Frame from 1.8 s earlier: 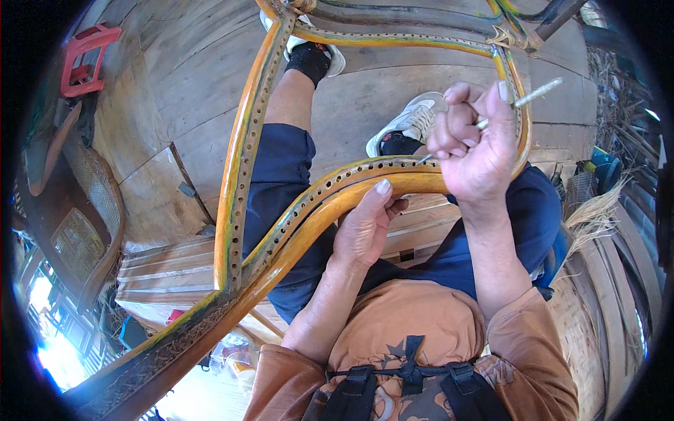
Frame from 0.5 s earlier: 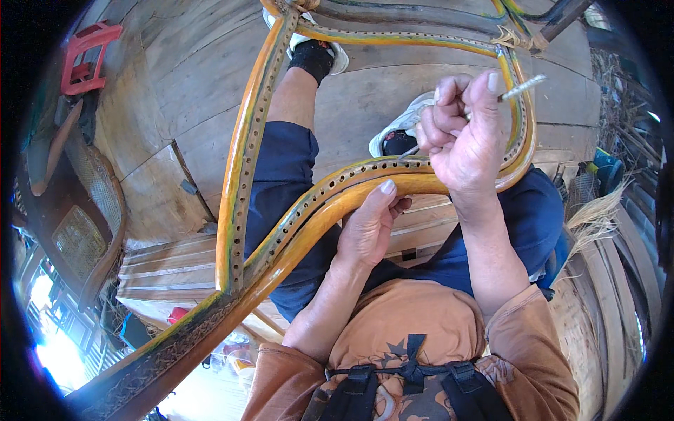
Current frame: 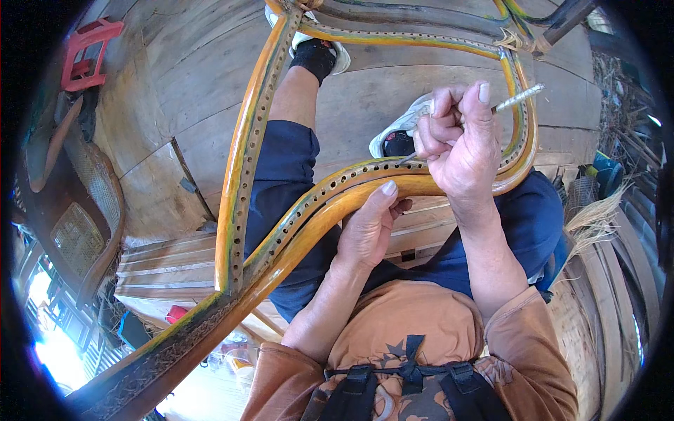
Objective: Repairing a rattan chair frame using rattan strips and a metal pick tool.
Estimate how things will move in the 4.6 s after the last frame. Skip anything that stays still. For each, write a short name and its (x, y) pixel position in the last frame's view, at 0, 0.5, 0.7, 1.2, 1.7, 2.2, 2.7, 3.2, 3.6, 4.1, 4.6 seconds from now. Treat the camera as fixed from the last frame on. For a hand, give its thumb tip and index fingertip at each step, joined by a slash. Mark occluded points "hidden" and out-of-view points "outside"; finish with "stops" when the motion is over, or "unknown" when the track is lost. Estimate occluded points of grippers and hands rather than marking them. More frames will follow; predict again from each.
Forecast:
metal pick tool with pale handle: (476, 119) (427, 142) (419, 132) (459, 103) (389, 128) (393, 114) (413, 99) (383, 122) (414, 89) (366, 139) (356, 121)
left hand: (389, 186)/(392, 172) (388, 186)/(392, 171) (388, 185)/(392, 171) (386, 187)/(392, 173) (381, 187)/(382, 171) (377, 181)/(384, 168) (356, 195)/(359, 177) (361, 195)/(360, 177) (362, 194)/(362, 175) (361, 194)/(358, 171) (363, 194)/(362, 175)
right hand: (489, 83)/(434, 118) (389, 137)/(383, 159) (382, 114)/(376, 144) (466, 62)/(419, 99) (351, 126)/(356, 153) (351, 107)/(360, 139) (401, 63)/(374, 111) (340, 111)/(347, 145) (402, 48)/(369, 106) (317, 142)/(330, 162) (320, 110)/(336, 145)

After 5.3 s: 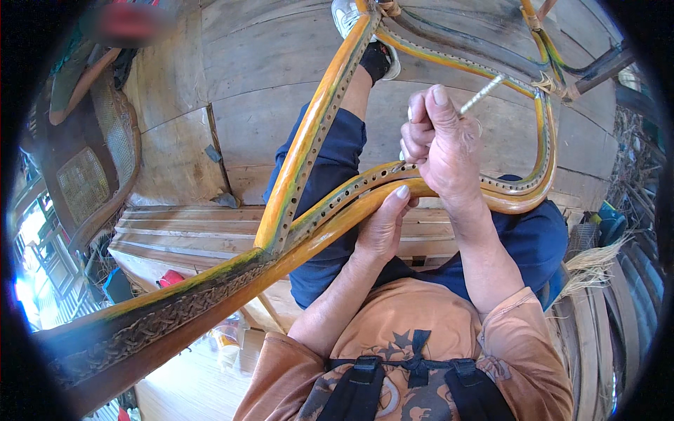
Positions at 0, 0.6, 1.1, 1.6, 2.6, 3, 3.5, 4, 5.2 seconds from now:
rattan chair frame: (347, 200) (346, 200) (343, 201) (345, 200) (331, 211) (329, 219) (327, 225) (322, 224) (320, 214)
metal pick tool with pale handle: (453, 118) (424, 117) (439, 112) (415, 134) (449, 148) (422, 141) (410, 180) (417, 211) (425, 125)
left hand: (402, 189)/(399, 174) (398, 190)/(399, 175) (399, 190)/(398, 172) (401, 190)/(398, 172) (277, 289)/(297, 261) (213, 276)/(233, 222) (215, 288)/(241, 217) (217, 284)/(238, 218) (281, 269)/(290, 223)
right hand: (442, 86)/(415, 121) (402, 92)/(394, 129) (421, 88)/(403, 123) (387, 120)/(387, 148) (487, 98)/(436, 129) (448, 90)/(397, 126) (406, 136)/(370, 174) (377, 187)/(372, 208) (469, 41)/(405, 99)

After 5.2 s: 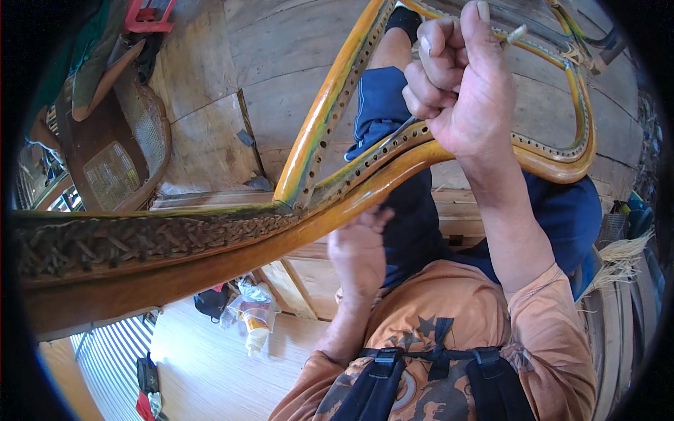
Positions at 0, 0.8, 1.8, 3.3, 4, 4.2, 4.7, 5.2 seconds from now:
rattan chair frame: (360, 178) (362, 179) (365, 167) (355, 177) (362, 168) (364, 168) (360, 173) (348, 184)
metal pick tool with pale handle: (463, 74) (444, 84) (457, 77) (392, 110) (480, 57) (448, 93) (449, 100) (394, 103)
left hand: (319, 234)/(329, 189) (380, 182)/(358, 157) stops
right hand: outside/(442, 47) (455, 1)/(419, 57) outside/(427, 59) (327, 87)/(351, 134) outside/(409, 49) (442, 17)/(411, 75) (458, 25)/(418, 74) (337, 76)/(344, 132)

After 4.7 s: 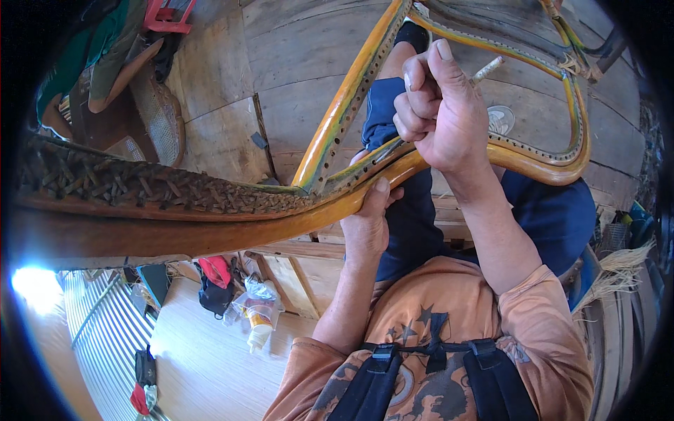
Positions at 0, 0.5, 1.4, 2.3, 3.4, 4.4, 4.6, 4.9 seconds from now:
rattan chair frame: (368, 173) (357, 182) (358, 178) (346, 188) (342, 185) (345, 180) (335, 185) (324, 190)
metal pick tool with pale handle: (442, 107) (396, 109) (427, 98) (441, 109) (447, 90) (488, 119) (465, 129) (455, 137)
left hand: (382, 178)/(364, 155) (383, 180)/(364, 156) (382, 181)/(357, 154) (380, 181)/(359, 156) (321, 205)/(295, 173) (325, 206)/(293, 173) (329, 210)/(294, 179) (324, 209)/(295, 183)
right hand: (450, 44)/(417, 86) (352, 87)/(356, 132) (408, 54)/(387, 95) (431, 64)/(399, 104) (437, 53)/(379, 115) (522, 43)/(476, 88) (482, 62)/(425, 105) (468, 80)/(391, 129)

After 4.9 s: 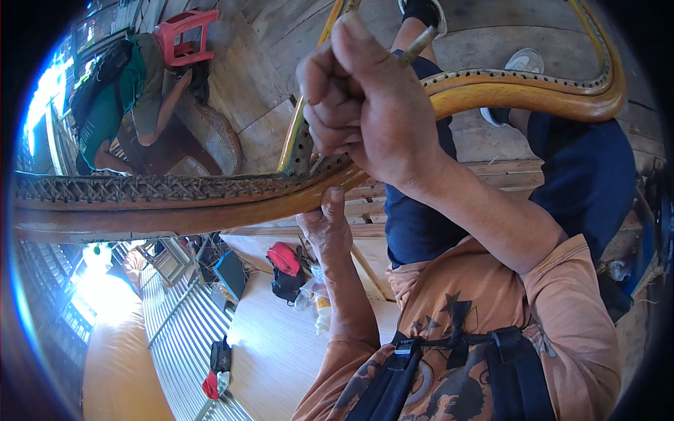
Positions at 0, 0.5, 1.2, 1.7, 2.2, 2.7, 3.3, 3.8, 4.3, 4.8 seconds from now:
rattan chair frame: (335, 172) (350, 150) (344, 160) (336, 165) (388, 120) (395, 104) (380, 133) (375, 137) (380, 140) (374, 145)
metal pick tool with pale handle: (379, 86) (401, 190) (401, 157) (409, 152) (395, 189) (388, 167) (500, 29) (419, 36) (421, 48) (405, 74)
left hand: (335, 189)/(309, 170) (335, 183)/(311, 159) (337, 177)/(317, 157) (336, 179)/(314, 159) (335, 180)/(320, 161) (328, 179)/(312, 159) (331, 182)/(310, 161) (334, 188)/(310, 164) (344, 189)/(320, 164) (341, 189)/(322, 169)
right hand: (354, 25)/(312, 104) (375, 175)/(364, 173) (381, 127)/(361, 165) (375, 132)/(361, 168) (342, 184)/(326, 170) (336, 170)/(331, 176) (511, 14)/(463, 32) (418, 17)/(391, 47) (411, 34)/(390, 60) (378, 61)/(370, 76)

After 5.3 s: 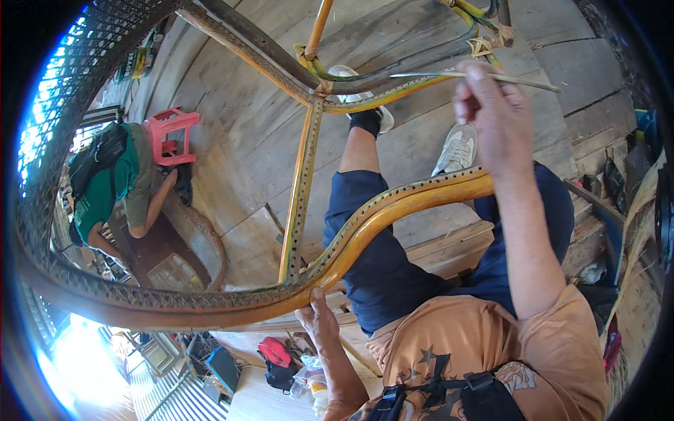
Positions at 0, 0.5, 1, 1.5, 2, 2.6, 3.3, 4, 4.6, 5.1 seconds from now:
rattan chair frame: (353, 232) (350, 222) (347, 222) (363, 214) (367, 216) (343, 239) (352, 232) stops
metal pick tool with pale handle: (474, 76) (471, 24) (462, 28) (497, 29) (532, 33) (501, 57) (489, 110) (463, 126) (487, 109) (489, 129)
left hand: (315, 291)/(300, 279) (323, 291)/(305, 282) (312, 289)/(307, 275) (317, 282)/(305, 273) (343, 301)/(335, 299) (425, 213)/(405, 176) (437, 207)/(424, 177) stops
right hand: (481, 66)/(461, 72) (460, 14)/(462, 30) (472, 23)/(476, 38) (505, 20)/(515, 38) (530, 17)/(529, 36) (512, 13)/(488, 28) (490, 65)/(472, 101) (454, 103)/(455, 139) (485, 73)/(475, 113) (482, 104)/(480, 140)

